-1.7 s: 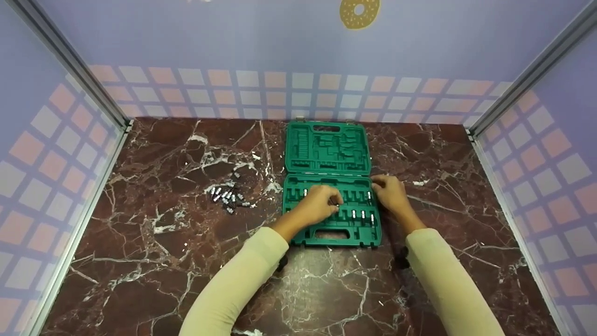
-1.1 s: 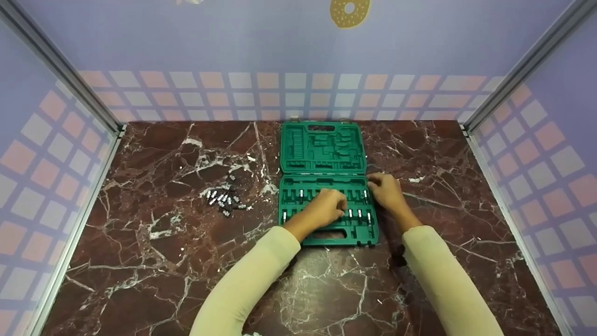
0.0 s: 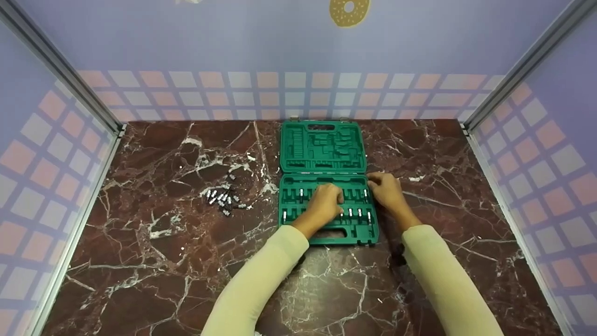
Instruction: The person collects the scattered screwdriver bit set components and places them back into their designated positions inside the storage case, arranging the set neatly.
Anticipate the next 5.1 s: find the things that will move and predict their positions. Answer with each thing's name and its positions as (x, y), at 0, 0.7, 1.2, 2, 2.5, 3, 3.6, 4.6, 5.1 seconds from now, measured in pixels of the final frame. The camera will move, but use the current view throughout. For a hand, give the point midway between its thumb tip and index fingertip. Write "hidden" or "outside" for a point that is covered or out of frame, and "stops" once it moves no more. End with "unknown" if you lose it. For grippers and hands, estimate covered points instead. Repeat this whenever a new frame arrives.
left hand: (339, 204) (339, 203) (327, 200) (293, 198) (262, 196) (227, 188) (204, 186) stops

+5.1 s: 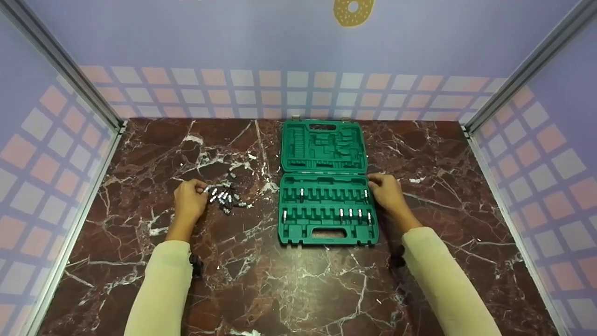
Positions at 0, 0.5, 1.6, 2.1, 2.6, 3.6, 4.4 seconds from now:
silver socket bit: (205, 189) (206, 188) (253, 184) (279, 186) (304, 191) (334, 210) (333, 214)
left hand: (203, 185) (205, 183) (252, 181) (278, 183) (302, 189) (332, 206) (332, 203)

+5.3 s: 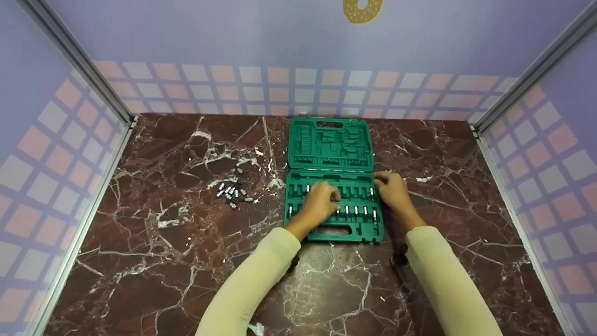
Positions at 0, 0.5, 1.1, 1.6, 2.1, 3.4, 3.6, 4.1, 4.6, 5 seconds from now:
silver socket bit: (222, 186) (222, 186) (222, 186) (222, 186) hidden (219, 184) (219, 184) (222, 180) (239, 178) (259, 182)
left hand: (337, 199) (327, 193) (291, 188) (260, 183) (233, 177) (217, 179) (217, 179) (220, 176) (237, 175) (257, 177)

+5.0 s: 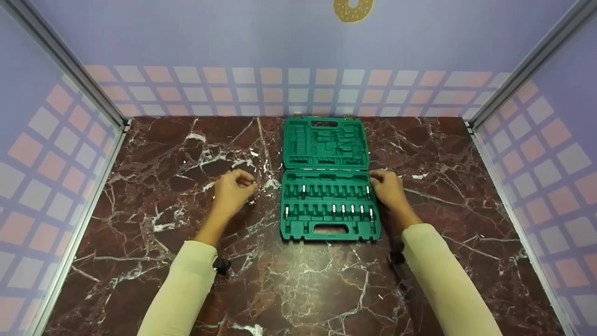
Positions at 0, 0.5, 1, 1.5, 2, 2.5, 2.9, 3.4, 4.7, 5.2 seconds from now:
silver socket bit: (255, 183) (281, 187) (305, 194) (319, 200) (326, 206) stops
left hand: (252, 179) (280, 184) (304, 191) (317, 197) (325, 201) (325, 200) (324, 199) (324, 199) (281, 184) (254, 187)

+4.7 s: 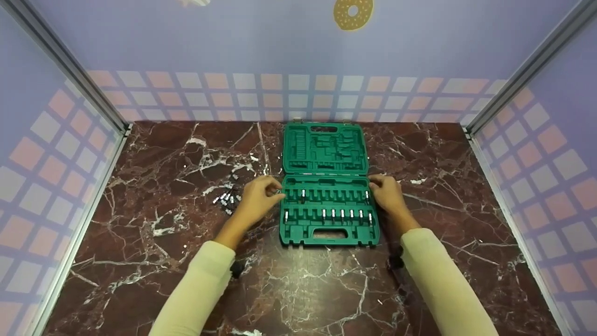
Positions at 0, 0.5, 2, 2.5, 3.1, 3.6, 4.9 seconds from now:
silver socket bit: (216, 200) hidden (215, 199) (213, 197) (230, 223) (242, 231) (254, 233)
left hand: (280, 189) (254, 191) (213, 196) (209, 194) (219, 203) (232, 217) (250, 230)

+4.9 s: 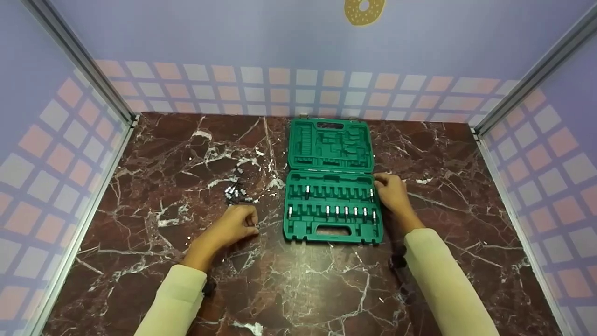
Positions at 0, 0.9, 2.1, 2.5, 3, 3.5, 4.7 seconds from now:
silver socket bit: (257, 227) (295, 206) (319, 208) stops
left hand: (254, 224) (294, 205) (319, 205) (319, 201) (319, 200) (318, 198) (262, 201)

